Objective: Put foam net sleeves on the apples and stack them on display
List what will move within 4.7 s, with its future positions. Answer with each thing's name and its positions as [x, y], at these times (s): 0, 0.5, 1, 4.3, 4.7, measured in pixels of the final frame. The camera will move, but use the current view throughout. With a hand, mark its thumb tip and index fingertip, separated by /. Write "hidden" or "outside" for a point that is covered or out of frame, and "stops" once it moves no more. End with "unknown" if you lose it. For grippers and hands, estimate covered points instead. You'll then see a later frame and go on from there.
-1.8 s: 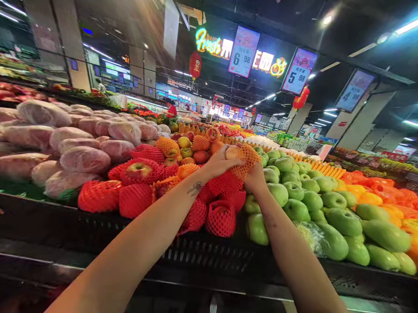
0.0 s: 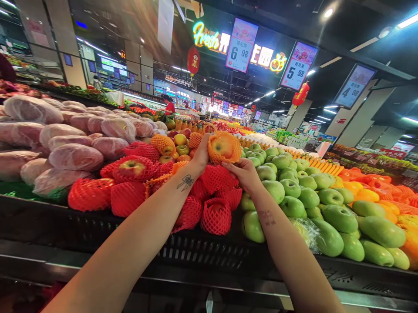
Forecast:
apple in orange foam net: [223, 149] [221, 149] [232, 157] hidden hidden
right hand: [221, 163]/[221, 166] [215, 169]/[221, 170] [226, 155]/[228, 149] [232, 152]/[227, 156] [232, 151]/[227, 156]

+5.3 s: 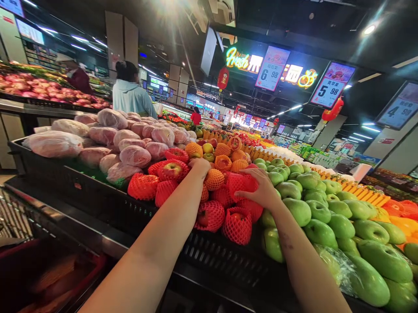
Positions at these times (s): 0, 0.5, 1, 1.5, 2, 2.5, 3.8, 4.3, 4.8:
red-yellow apple: hidden hidden [208, 148] [209, 140] [231, 145] hidden hidden [246, 165] [253, 167]
red foam net sleeve: [242, 185] [246, 184] [243, 181] [242, 184] [253, 179] [260, 164] hidden [248, 162] [250, 169]
left hand: [216, 173]/[208, 161] [213, 164]/[202, 157] [216, 149]/[198, 142] [203, 126]/[204, 130] [228, 134]/[227, 134] unknown
right hand: [233, 193]/[237, 173] [243, 179]/[244, 177] [241, 178]/[249, 171] [236, 195]/[249, 185] [259, 163]/[253, 173] [264, 172]/[268, 173] [263, 163]/[262, 167] [256, 168]/[259, 171] [245, 180]/[260, 155]

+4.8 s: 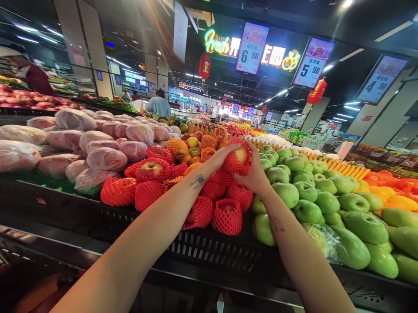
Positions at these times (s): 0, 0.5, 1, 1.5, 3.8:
left hand: [240, 144]/[243, 148] [238, 142]/[232, 153] [234, 150]/[231, 148] [250, 172]/[248, 147] [220, 151]/[220, 152]
right hand: [232, 171]/[244, 142] [226, 174]/[241, 149] [226, 171]/[242, 148] [234, 167]/[257, 140] unknown

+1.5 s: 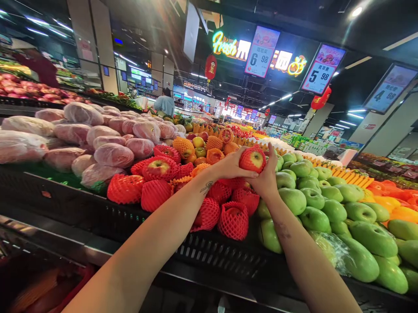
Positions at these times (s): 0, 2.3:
red-yellow apple: [253, 160] [246, 167]
red foam net sleeve: [251, 161] [246, 167]
left hand: [258, 176]/[256, 150] [227, 153]/[227, 154]

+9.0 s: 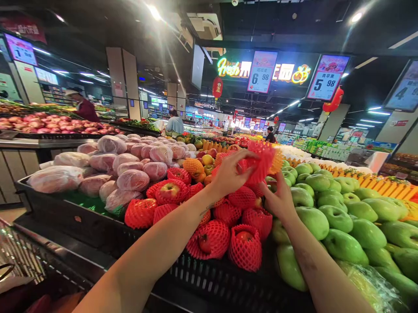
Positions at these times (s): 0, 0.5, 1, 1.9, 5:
bunch of red foam net sleeves: [251, 163] [244, 168] [242, 169] [239, 171] [231, 179]
orange foam net sleeve: [276, 162] [264, 167] [264, 166] [283, 163] [282, 164]
left hand: [255, 165]/[260, 161] [246, 173]/[253, 168] unknown
right hand: [257, 180]/[263, 172] [259, 179]/[263, 165] [256, 182]/[260, 176] [295, 167]/[298, 173] [295, 171]/[288, 171]

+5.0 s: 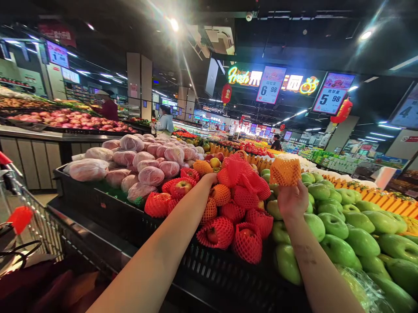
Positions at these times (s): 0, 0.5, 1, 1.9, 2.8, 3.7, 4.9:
orange foam net sleeve: [285, 171] [284, 171] [282, 173] [275, 173] [297, 181] [282, 174] [248, 199]
reddish apple: hidden hidden hidden [216, 163] [214, 149] [243, 159] [253, 172]
right hand: [296, 179]/[290, 178] [294, 178]/[288, 178] [293, 179]/[287, 175] [254, 195]/[256, 180] [269, 184]/[276, 190] [278, 180]/[280, 174] [246, 196]/[254, 191]

